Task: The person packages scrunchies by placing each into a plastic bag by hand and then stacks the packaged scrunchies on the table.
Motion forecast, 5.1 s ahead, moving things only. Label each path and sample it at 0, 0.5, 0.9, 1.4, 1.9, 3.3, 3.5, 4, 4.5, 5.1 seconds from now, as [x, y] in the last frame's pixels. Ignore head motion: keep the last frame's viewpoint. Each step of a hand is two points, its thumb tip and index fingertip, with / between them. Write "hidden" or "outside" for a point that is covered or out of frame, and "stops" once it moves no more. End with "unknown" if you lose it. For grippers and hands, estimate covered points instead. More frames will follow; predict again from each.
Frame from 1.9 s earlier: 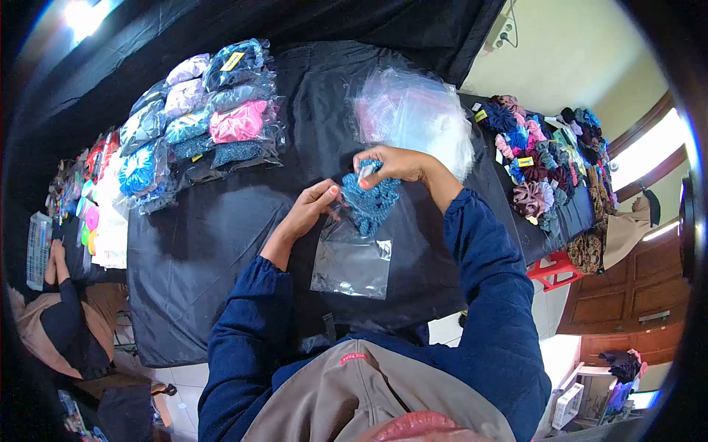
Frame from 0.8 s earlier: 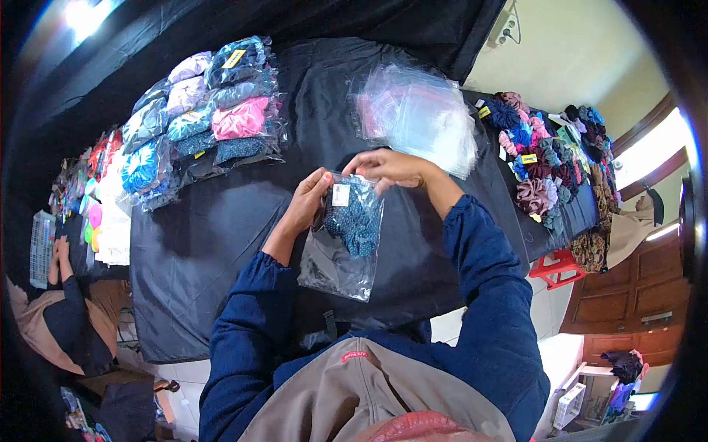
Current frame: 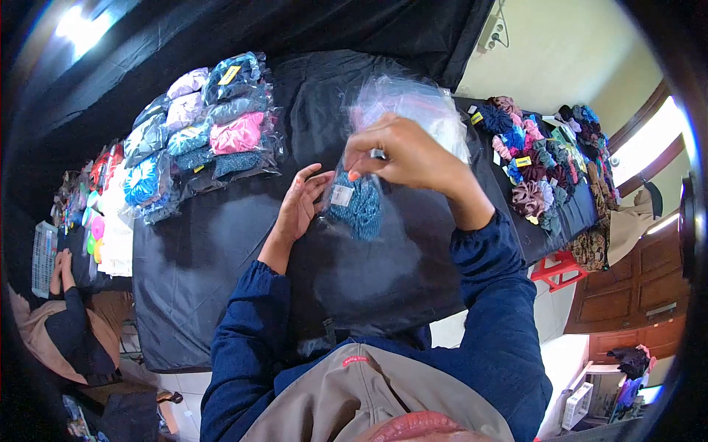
teal patterned scrunchie: [356, 204] [355, 187] [352, 212] [343, 205] [343, 204] [312, 196] [320, 191] [339, 160] [224, 93] [183, 93]
clear plastic bag: [356, 194] [357, 169] [353, 196] [342, 182] [343, 184] [312, 195] [320, 190] [340, 159] [224, 92] [183, 92]
left hand: [299, 175]/[320, 166] [297, 189]/[322, 173] [332, 218]/[336, 180] [329, 199]/[321, 177] [315, 178]/[317, 179] [263, 169]/[271, 173] [273, 169]/[283, 169] [297, 171]/[290, 160] [310, 179]/[315, 172] [313, 184]/[312, 170]
right hand: [359, 166]/[358, 162] [370, 130]/[371, 126] [350, 164]/[347, 158] [371, 153]/[378, 144] [370, 164]/[373, 166] [334, 225]/[331, 189] [336, 206]/[341, 181] [368, 163]/[364, 156] [249, 92]/[243, 82] [179, 92]/[188, 78]

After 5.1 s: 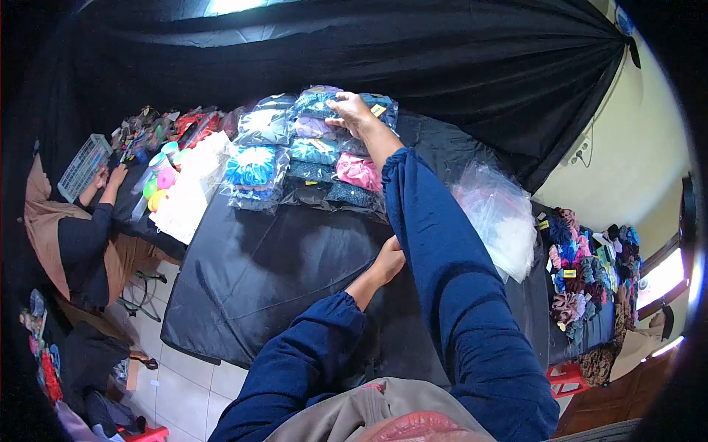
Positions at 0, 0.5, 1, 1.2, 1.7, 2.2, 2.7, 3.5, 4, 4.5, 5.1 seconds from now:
clear plastic bag: hidden hidden hidden hidden [504, 234] [509, 236] [460, 255] [437, 284] [458, 274] [453, 282] [447, 309]
right hand: [326, 102]/[335, 94] [352, 114]/[339, 105] [421, 194]/[416, 188] [481, 215]/[486, 204] [508, 242]/[506, 240] [514, 249]/[517, 249] [456, 287]/[458, 275] [451, 281]/[455, 266] [455, 300]/[460, 272] [486, 272]/[467, 258] [467, 271]/[466, 265]

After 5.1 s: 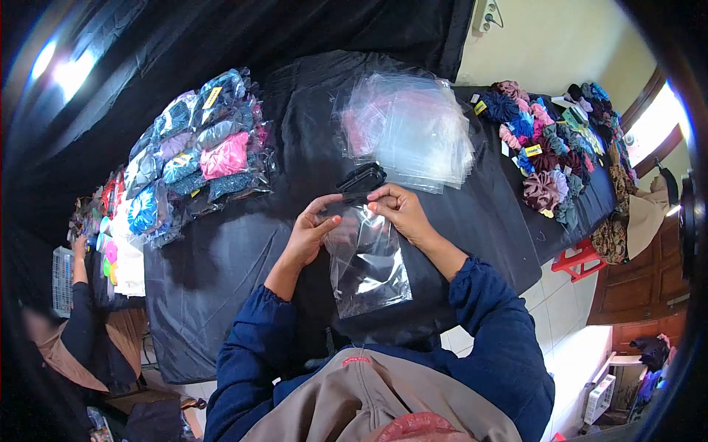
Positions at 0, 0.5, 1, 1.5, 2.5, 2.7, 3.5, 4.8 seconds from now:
clear plastic bag: [366, 256] [371, 255] [358, 256] [364, 258] [349, 260] [350, 257] [349, 256] [324, 258]
navy scrunchie with yellow tag: [498, 107] [498, 107] [498, 107] [498, 107] [498, 107] [497, 105] [494, 115] [373, 242]
left hand: [338, 217]/[340, 197] [337, 219]/[343, 223] [323, 207]/[323, 212] [319, 214]/[316, 218] [319, 213]/[314, 217] [319, 211]/[314, 218] [317, 213]/[314, 218] [301, 203]/[300, 208]
right hand: [372, 205]/[371, 197] [380, 201]/[381, 207] [382, 196]/[387, 211] [380, 197]/[389, 212] [500, 138]/[511, 109] [498, 129]/[500, 97] [501, 139]/[497, 129] [416, 220]/[427, 201]

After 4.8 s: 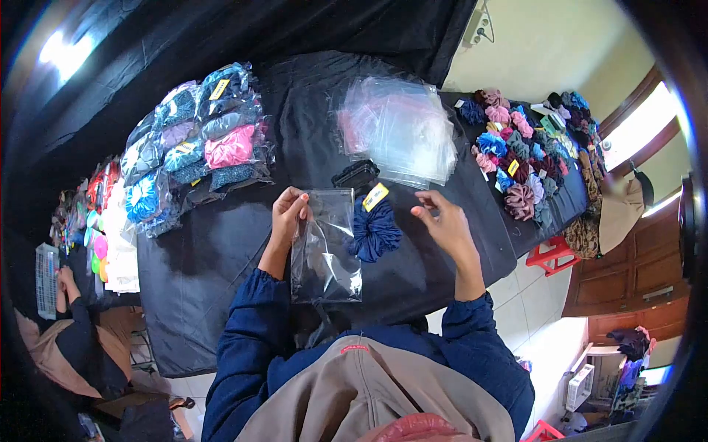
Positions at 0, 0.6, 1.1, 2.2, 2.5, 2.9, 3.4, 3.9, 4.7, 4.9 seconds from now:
clear plastic bag: [326, 245] [315, 241] [316, 246] [309, 247] [323, 256] [320, 254] [313, 252] [323, 243] [314, 231] [327, 229]
navy scrunchie with yellow tag: [374, 230] [373, 229] [369, 230] [397, 236] [425, 159] [324, 173] [332, 187] [341, 189] [308, 182] [316, 182]
left hand: [305, 195]/[304, 199] [288, 188]/[289, 193] [292, 196]/[291, 199] [288, 206]/[292, 208] [310, 224]/[312, 226] [297, 212]/[299, 212] [305, 194]/[304, 201] [309, 189]/[309, 195] [272, 177]/[275, 179] [276, 179]/[279, 180]
right hand: [413, 211]/[421, 195] [379, 202]/[375, 193] [368, 223]/[370, 215] [400, 233]/[405, 192] [436, 160]/[444, 132] [330, 167]/[326, 144] [330, 190]/[327, 167] [343, 194]/[339, 172] [335, 172]/[336, 164] [348, 167]/[350, 164]

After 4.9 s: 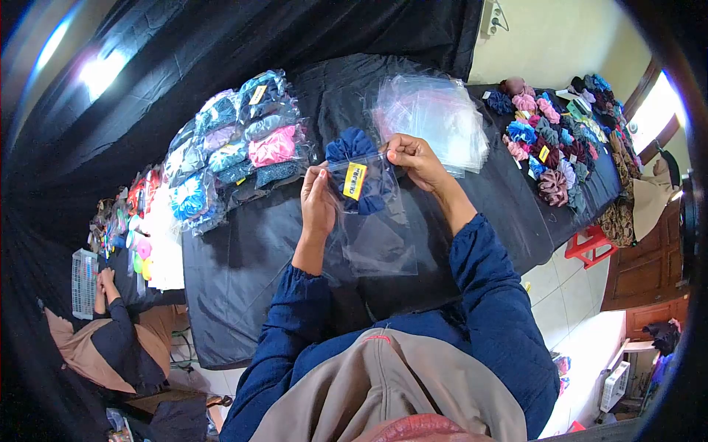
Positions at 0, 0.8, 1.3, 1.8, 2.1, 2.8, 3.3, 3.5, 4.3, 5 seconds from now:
clear plastic bag: [371, 215] [368, 240] [366, 231] [365, 154] [387, 176] [348, 157] [349, 150] [351, 154] [345, 175] [330, 199]
navy scrunchie with yellow tag: [358, 170] [359, 206] [358, 217] [366, 166] [386, 188] [355, 179] [359, 178] [358, 177] [348, 193] [331, 202]
left hand: [320, 171]/[324, 172] [316, 173]/[319, 177] [321, 182]/[329, 183] [293, 175]/[302, 150] [296, 176]/[303, 151] [340, 179]/[329, 158] [336, 177]/[328, 158] [319, 168]/[320, 152] [309, 169]/[316, 173] [295, 172]/[301, 181]
right hand: [387, 155]/[388, 153] [386, 157]/[386, 160] [359, 191]/[367, 186] [370, 122]/[374, 118] [373, 144]/[374, 138] [386, 124]/[390, 115] [393, 130]/[391, 136] [389, 133]/[391, 138] [385, 164]/[369, 154] [359, 203]/[351, 206]

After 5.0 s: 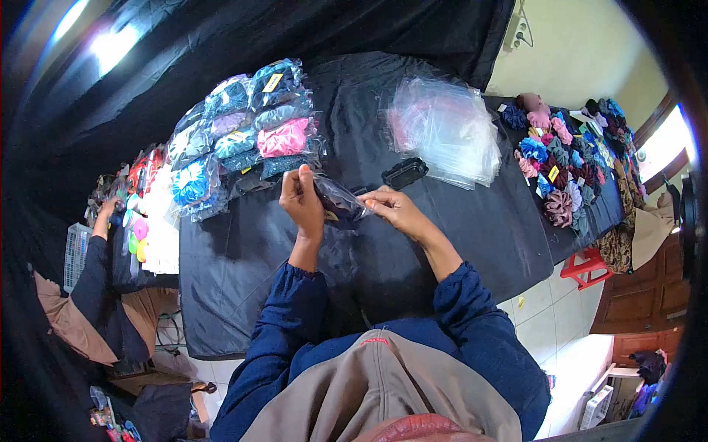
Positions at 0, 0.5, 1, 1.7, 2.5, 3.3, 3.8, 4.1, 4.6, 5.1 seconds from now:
clear plastic bag: [340, 199] [357, 188] [329, 204] [256, 213] [261, 215] stops
navy scrunchie with yellow tag: [340, 202] [356, 190] [328, 207] [256, 213] [261, 215] stops
clear plastic bag: hidden hidden hidden hidden [452, 143] [377, 210] [385, 232] [389, 216] [389, 190] [371, 199]
left hand: [305, 168]/[310, 178] [324, 165]/[325, 170] [320, 170]/[316, 166] [357, 193]/[356, 185] [365, 189]/[365, 187] [346, 179]/[361, 176] [371, 194]/[372, 181] [373, 186]/[367, 168] [409, 218]/[385, 168] [373, 189]/[369, 159]
right hand: [367, 205]/[359, 208] [373, 190]/[378, 187] [333, 208]/[328, 203] [268, 219]/[260, 202] [451, 148]/[454, 139] [380, 259]/[378, 252] [405, 198]/[422, 178] [401, 206]/[403, 193] [415, 216]/[391, 194] [445, 193]/[394, 208]

